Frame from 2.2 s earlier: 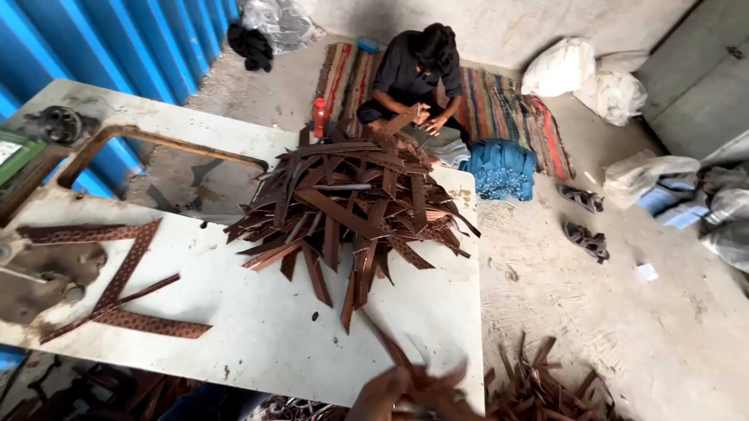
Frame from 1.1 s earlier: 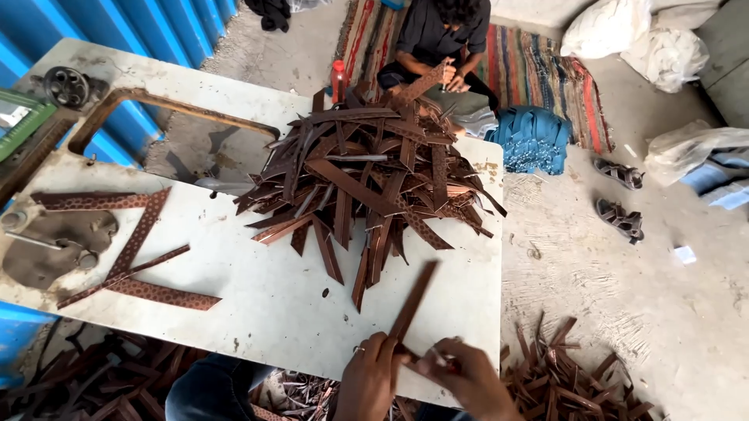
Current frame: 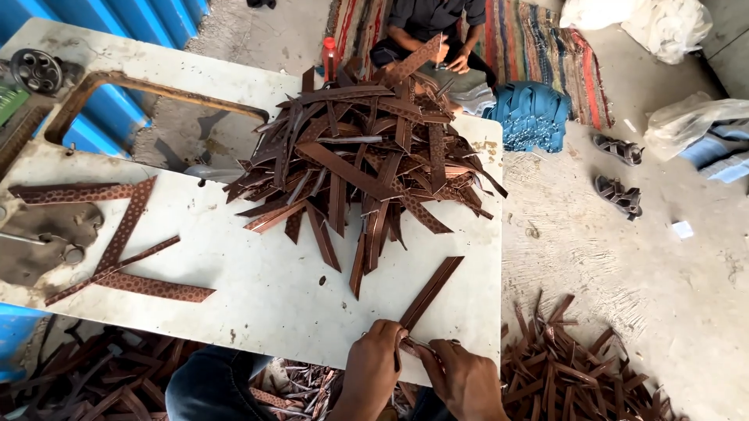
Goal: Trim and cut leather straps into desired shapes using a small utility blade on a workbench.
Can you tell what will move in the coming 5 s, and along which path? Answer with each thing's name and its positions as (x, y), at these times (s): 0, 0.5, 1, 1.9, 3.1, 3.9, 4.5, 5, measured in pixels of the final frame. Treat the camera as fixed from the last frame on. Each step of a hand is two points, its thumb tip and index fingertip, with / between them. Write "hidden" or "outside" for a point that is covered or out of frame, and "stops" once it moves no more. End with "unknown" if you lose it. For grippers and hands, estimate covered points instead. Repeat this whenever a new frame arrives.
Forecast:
brown Y-shaped leather strap: (413, 316) (413, 317) (413, 316) (413, 314) (411, 316) (412, 316) (411, 318) (398, 314)
small red-handled metal snips: (427, 351) (428, 348) (427, 347) (428, 342) (420, 341) (423, 336) (425, 344) (419, 341)
left hand: (401, 336)/(398, 334) (402, 335)/(398, 334) (403, 339)/(399, 336) (401, 334)/(397, 334) (391, 327)/(392, 328) (390, 331)/(393, 329) (393, 336)/(390, 332) (382, 326)/(382, 334)

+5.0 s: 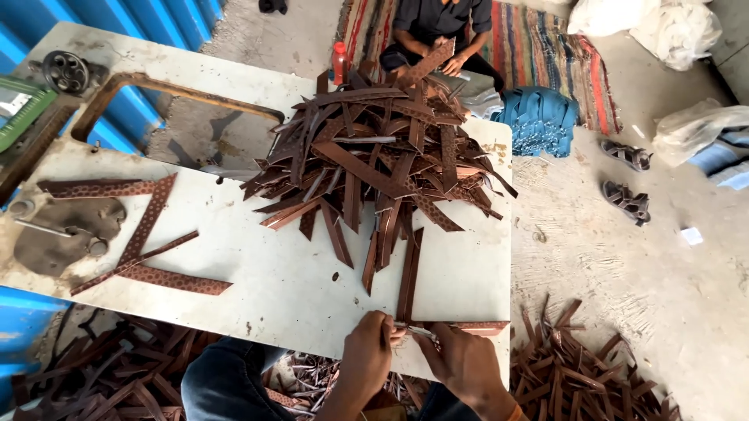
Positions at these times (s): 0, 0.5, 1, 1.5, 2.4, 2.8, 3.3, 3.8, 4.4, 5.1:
brown Y-shaped leather strap: (405, 309) (405, 308) (405, 313) (422, 321) (428, 318) (421, 314) stops
small red-handled metal snips: (426, 334) (422, 326) (446, 340) (438, 349) (432, 343) (430, 344) (430, 338) (429, 336) (430, 333) (449, 343)
left hand: (389, 320)/(390, 328) (391, 332)/(390, 326) (385, 330)/(389, 334) (384, 327)/(389, 331) (414, 334)/(408, 329) (406, 325)/(403, 328) (405, 331)/(404, 328) (406, 333)/(404, 328) (405, 330)/(400, 329) (399, 330)/(399, 333)
right hand: (419, 336)/(429, 334) (417, 331)/(435, 336) (423, 335)/(435, 333) (433, 352)/(441, 345) (426, 347)/(432, 339) (426, 350)/(436, 344) (425, 344)/(437, 339) (426, 343)/(436, 339) (423, 338)/(442, 336) (430, 338)/(437, 330)

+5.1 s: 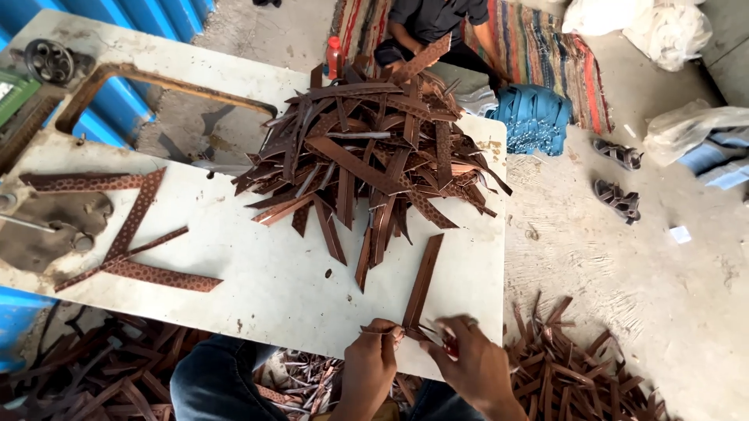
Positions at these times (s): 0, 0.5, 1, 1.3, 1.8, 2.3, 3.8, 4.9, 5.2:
brown Y-shaped leather strap: (413, 316) (457, 332) hidden hidden hidden hidden hidden hidden hidden
brown Y-shaped leather strap: (338, 158) (338, 158) (338, 158) (338, 151) (361, 199) (418, 302) (409, 315) stops
small red-handled metal snips: (445, 343) hidden hidden hidden hidden hidden (442, 340) (420, 334) (426, 335)
left hand: (395, 330)/(395, 333) (271, 394)/(278, 391) unknown
right hand: (426, 338)/(433, 329) (468, 358)/(464, 346) (380, 352)/(366, 334) (427, 310)/(425, 313) (428, 320)/(425, 321) (519, 327)/(510, 329) (434, 347)/(440, 328) (425, 341)/(435, 348) (427, 342)/(434, 340)

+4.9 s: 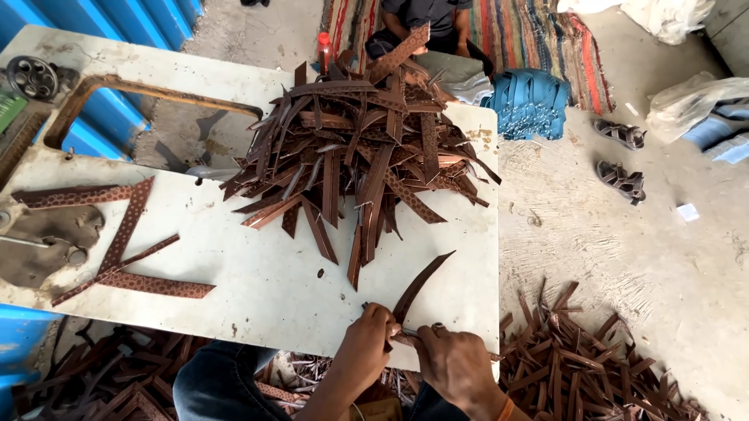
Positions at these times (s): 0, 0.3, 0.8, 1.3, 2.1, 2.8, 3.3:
left hand: (392, 339)/(390, 332) (387, 342)/(385, 331) (395, 332)/(387, 333) (383, 334)/(382, 329) (376, 341)/(382, 326) (368, 328)/(369, 330) (371, 328)/(369, 330)
right hand: (416, 341)/(427, 348) (419, 343)/(426, 341) (413, 341)/(423, 343) (416, 343)/(424, 342) (413, 343)/(422, 342) (403, 343)/(417, 348) (402, 346)/(418, 350)

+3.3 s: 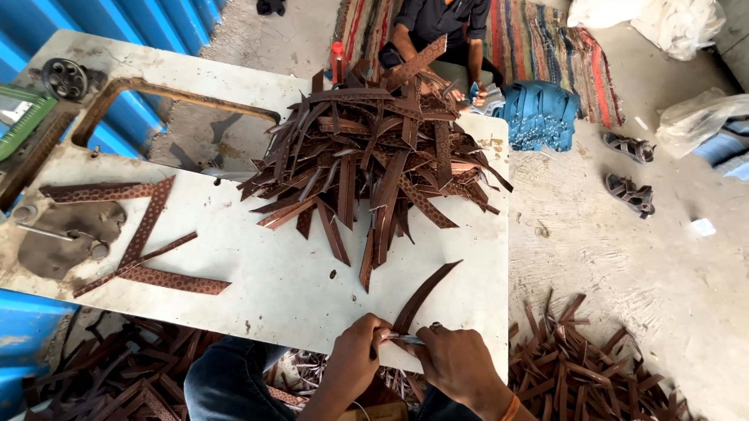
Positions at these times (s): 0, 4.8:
left hand: (383, 330)/(381, 332) (412, 312)/(418, 304)

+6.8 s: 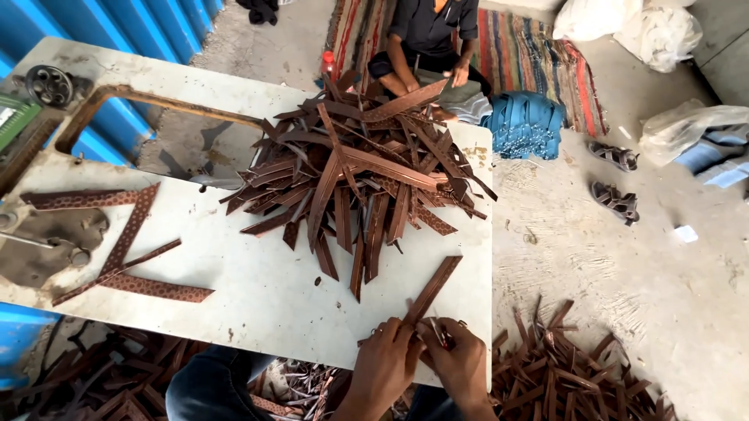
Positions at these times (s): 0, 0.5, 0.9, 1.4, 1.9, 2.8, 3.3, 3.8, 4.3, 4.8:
small red-handled metal snips: (441, 336) (431, 335) (439, 351) (436, 350) (431, 343) (425, 338) (429, 336) (432, 338) (428, 334) (428, 334)
left hand: (417, 344)/(408, 335) (418, 344)/(409, 336) (413, 326)/(406, 328) (410, 330)/(406, 334) stops
right hand: (422, 327)/(427, 324) (417, 331)/(422, 328) (432, 354)/(441, 341) (425, 350)/(438, 344) (427, 349)/(441, 352) (421, 344)/(431, 342) (427, 342)/(442, 348) (424, 341)/(445, 354) stops

